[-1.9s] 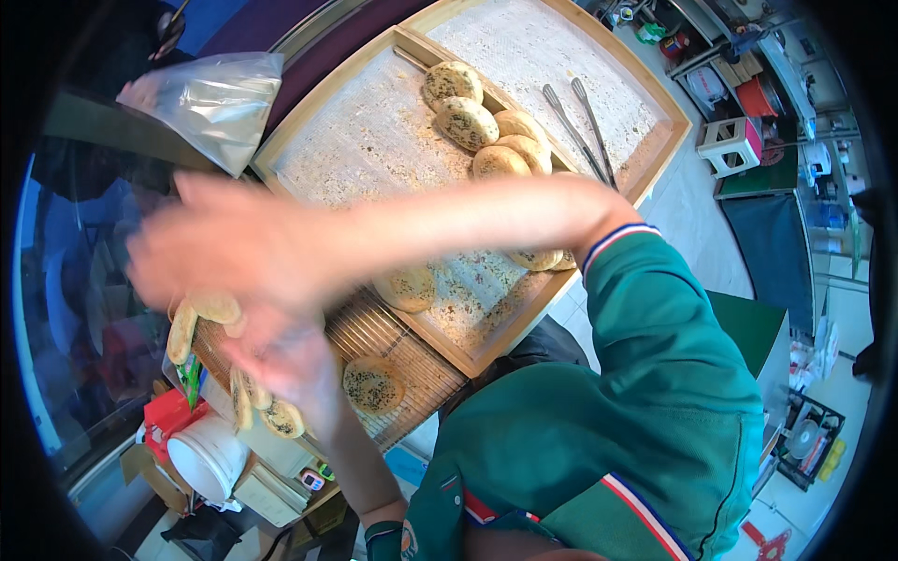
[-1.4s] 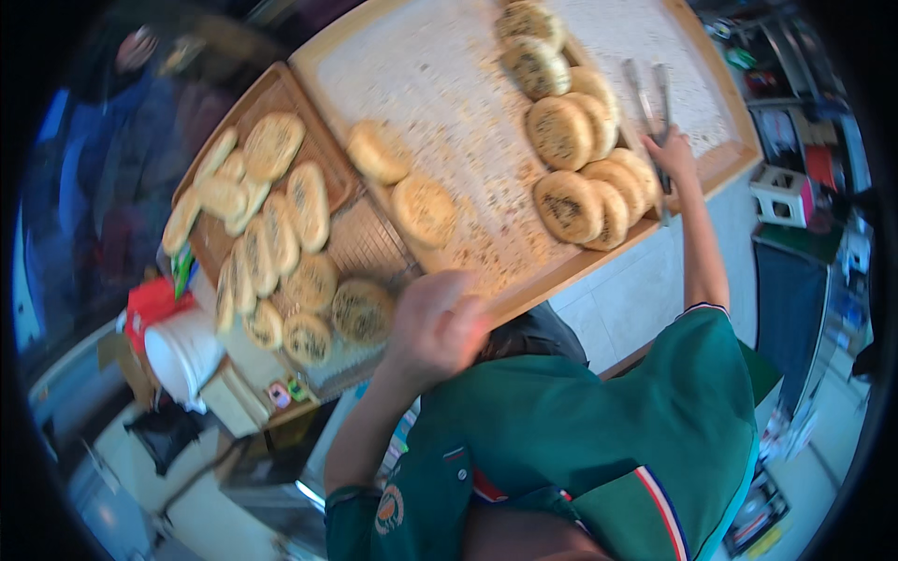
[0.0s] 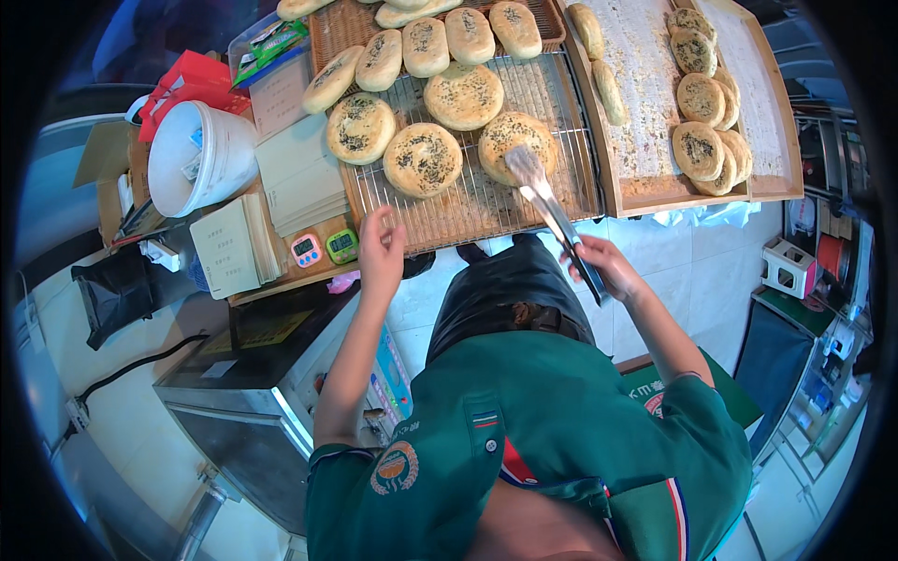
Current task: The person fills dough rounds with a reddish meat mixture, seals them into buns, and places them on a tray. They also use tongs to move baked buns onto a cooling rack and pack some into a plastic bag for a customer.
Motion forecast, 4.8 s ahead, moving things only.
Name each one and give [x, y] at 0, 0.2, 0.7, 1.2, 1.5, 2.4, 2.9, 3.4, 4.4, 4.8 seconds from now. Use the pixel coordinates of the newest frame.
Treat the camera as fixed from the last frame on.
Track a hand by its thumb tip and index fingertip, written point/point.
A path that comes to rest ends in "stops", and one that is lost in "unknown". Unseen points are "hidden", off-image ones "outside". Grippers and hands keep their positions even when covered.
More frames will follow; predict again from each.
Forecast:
metal tongs: [554, 220] [566, 198] [647, 223] [643, 245] [552, 239] [719, 252] [481, 189] [415, 189] [503, 59] [562, 10]
round seeded baked bun: [516, 149] [534, 139] [621, 151] [625, 162] stops
round seeded baked bun: [422, 160] [422, 160] [422, 160] [422, 160] [482, 165] [668, 176] stops
left hand: [406, 225]/[393, 206] [413, 195]/[395, 176] [426, 230]/[423, 218] [434, 205]/[419, 183] [437, 197]/[426, 177] [424, 228]/[429, 230] [440, 272]/[442, 272] [402, 295]/[396, 272] [461, 325]/[453, 315] [454, 319]/[452, 311]
right hand: [577, 245]/[563, 248] [576, 218]/[566, 227] [647, 247]/[620, 240] [653, 282]/[614, 271] [561, 265]/[549, 262] [732, 264]/[720, 279] [518, 224]/[521, 184] [481, 189]/[461, 165] [547, 113]/[538, 92] [559, 11]/[557, 27]

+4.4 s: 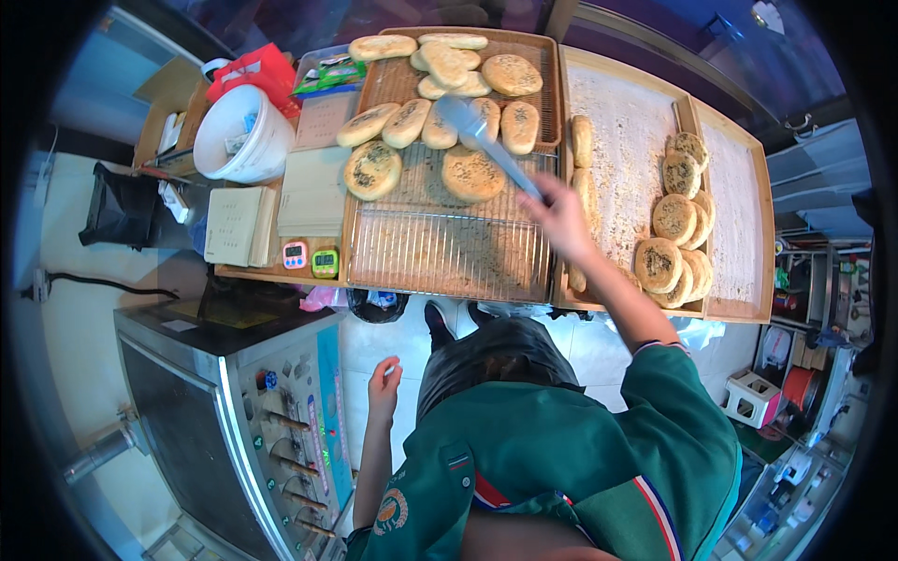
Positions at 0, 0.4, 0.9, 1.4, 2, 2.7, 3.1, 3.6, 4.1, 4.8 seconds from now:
metal tongs: [494, 150] [563, 120] [516, 185] [487, 282] [476, 255] [476, 255] [476, 255] [476, 255] [476, 255] hidden
round golden sesame bun: [512, 74] [511, 75] [463, 136] [417, 206] [417, 206] [417, 206] [417, 206] [417, 206] [417, 206] hidden
sliding glass window: [772, 42] [772, 42] [772, 42] [772, 42] [772, 42] [764, 39] [753, 18] outside outside hidden
left hand: [401, 367]/[397, 357] [396, 360]/[398, 354] [373, 330]/[376, 324] [361, 289]/[369, 283] [389, 274]/[424, 273] [449, 337]/[456, 331] [437, 359]/[441, 356] [430, 387]/[431, 382] [460, 463]/[457, 463] outside
right hand: [519, 203]/[519, 184] [563, 119]/[558, 133] [531, 219]/[521, 210] [513, 312]/[516, 277] [456, 318]/[438, 267] [745, 19]/[752, 21] [730, 1]/[732, 2] outside outside [339, 530]/[335, 534]

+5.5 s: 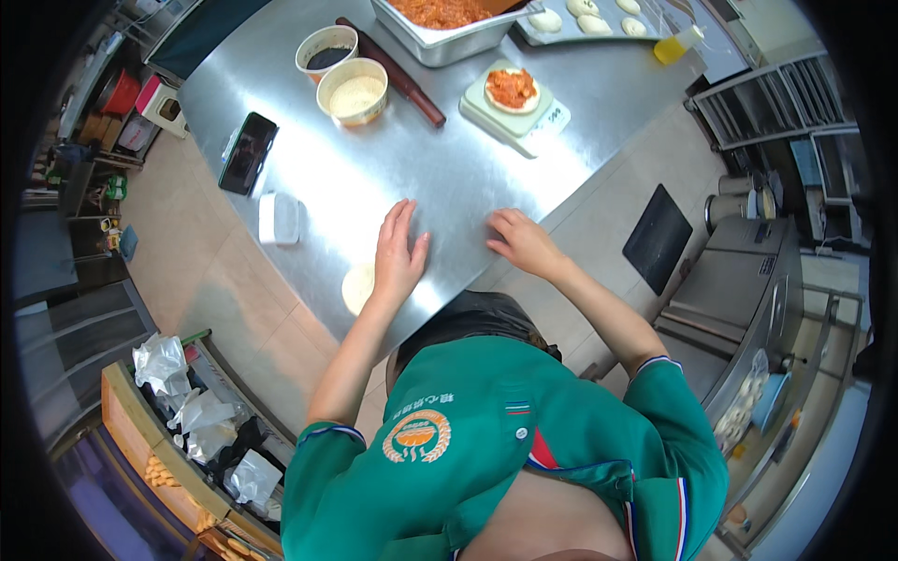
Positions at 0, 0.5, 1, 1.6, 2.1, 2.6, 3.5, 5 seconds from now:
pair of dark chopsticks: hidden hidden [595, 11] [552, 70] [548, 65] outside [546, 67] outside
left hand: [425, 237]/[413, 206] [477, 105]/[451, 90] [474, 156]/[458, 145] [486, 171]/[469, 161] [487, 172]/[469, 161] [487, 171]/[467, 160] [486, 172]/[466, 162] [484, 142]/[464, 123]
right hand: [490, 243]/[489, 219] outside [619, 2]/outside [542, 61]/[535, 67] [562, 43]/[554, 53] outside [538, 61]/[534, 68] outside

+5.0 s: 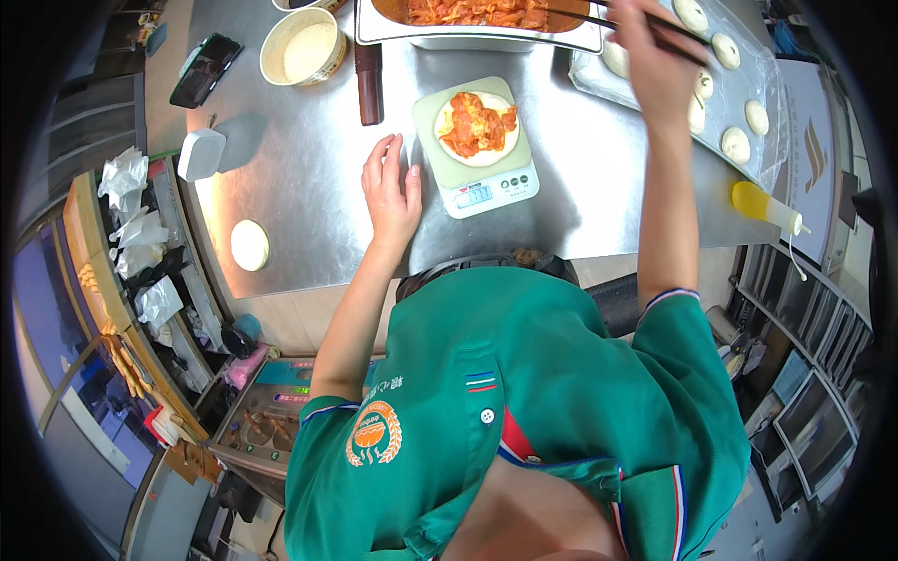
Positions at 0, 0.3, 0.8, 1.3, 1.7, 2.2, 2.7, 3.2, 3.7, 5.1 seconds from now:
pair of dark chopsticks: [627, 24] [602, 141] [585, 135] [655, 93] [576, 155] [561, 146] [592, 151] [578, 144] [601, 18] [569, 26]
left hand: [409, 168]/[397, 137] [404, 184]/[386, 154] [405, 188]/[385, 158] [407, 188]/[386, 158] [407, 188]/[387, 160] [409, 188]/[388, 158] [406, 188]/[388, 159] [407, 188]/[388, 158] [412, 188]/[398, 165] [400, 125]/[397, 113]
right hand: [631, 5]/[615, 0] [638, 130]/[618, 127] [623, 131]/[603, 133] [687, 87]/[656, 73] [598, 140]/[582, 141] [602, 133]/[581, 136] [633, 149]/[611, 147] [617, 149]/[597, 148] outside/[576, 5] [519, 137]/[526, 136]

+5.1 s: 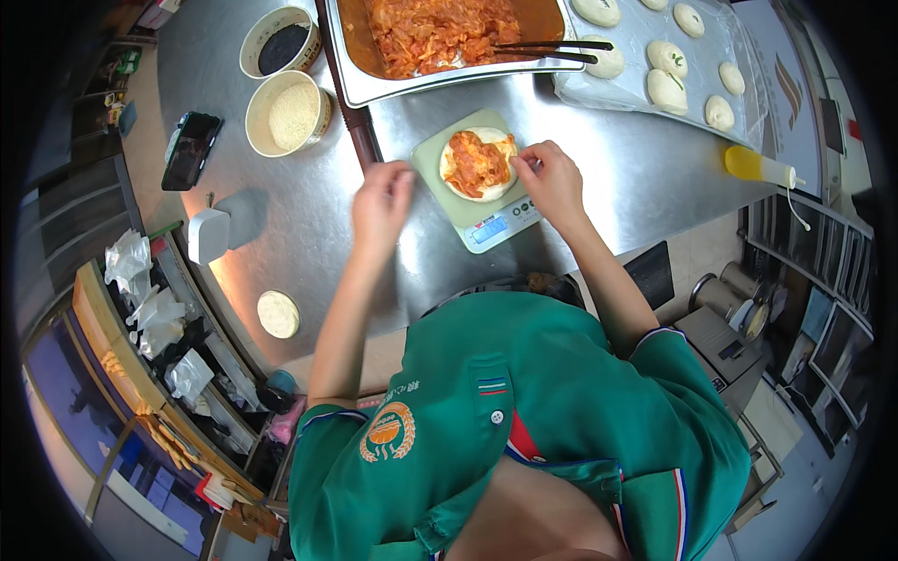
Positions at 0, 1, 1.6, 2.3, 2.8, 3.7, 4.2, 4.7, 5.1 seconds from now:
dough round with meat filling: [478, 163] [477, 161] [486, 183] [427, 211] [446, 220] [440, 233] [450, 230] [455, 234] [453, 225]
left hand: [403, 176]/[397, 164] [445, 178]/[440, 176] [388, 184]/[417, 154] [374, 200]/[406, 159] [389, 200]/[427, 169] [385, 205]/[439, 178] [394, 206]/[444, 186] [403, 201]/[453, 189] [394, 201]/[443, 174]
right hand: [518, 161]/[525, 158] [506, 131]/[507, 128] [527, 144]/[518, 143] [467, 183]/[466, 171] [468, 170]/[473, 166] [463, 211]/[459, 205] [461, 222]/[455, 213] [464, 232]/[462, 223] [471, 212]/[463, 205]

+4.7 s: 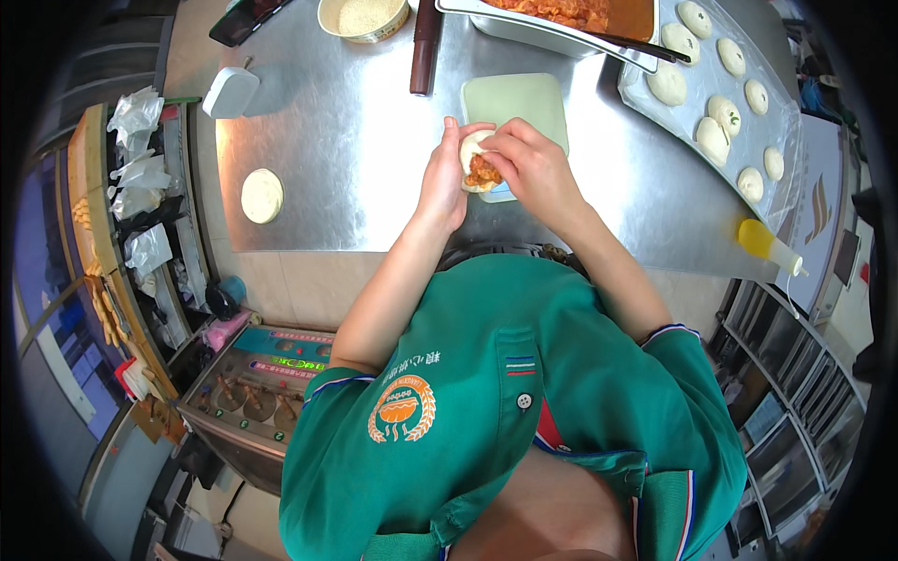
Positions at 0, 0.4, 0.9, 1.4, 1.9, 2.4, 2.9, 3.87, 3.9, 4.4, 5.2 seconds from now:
dough round with meat filling: [481, 161] [485, 150] [493, 152] [493, 147] [484, 151] [484, 156] [481, 151] [506, 191] [506, 193] [502, 207] [363, 218]
left hand: [441, 116]/[491, 128] [433, 113]/[488, 111] [458, 113]/[486, 115] [482, 132]/[479, 90] [431, 106]/[487, 104] [444, 104]/[488, 113] [438, 127]/[474, 112] [479, 145]/[521, 152] [480, 146]/[522, 154] [479, 161]/[509, 166] [324, 159]/[394, 156]
right hand: [490, 166]/[491, 156] [507, 146]/[503, 135] [496, 152]/[496, 145] [507, 149]/[503, 137] [499, 158]/[490, 149] [504, 180]/[489, 173] [495, 167]/[498, 145] [521, 202]/[516, 189] [521, 202]/[516, 190] [519, 211]/[514, 191] [368, 214]/[370, 176]

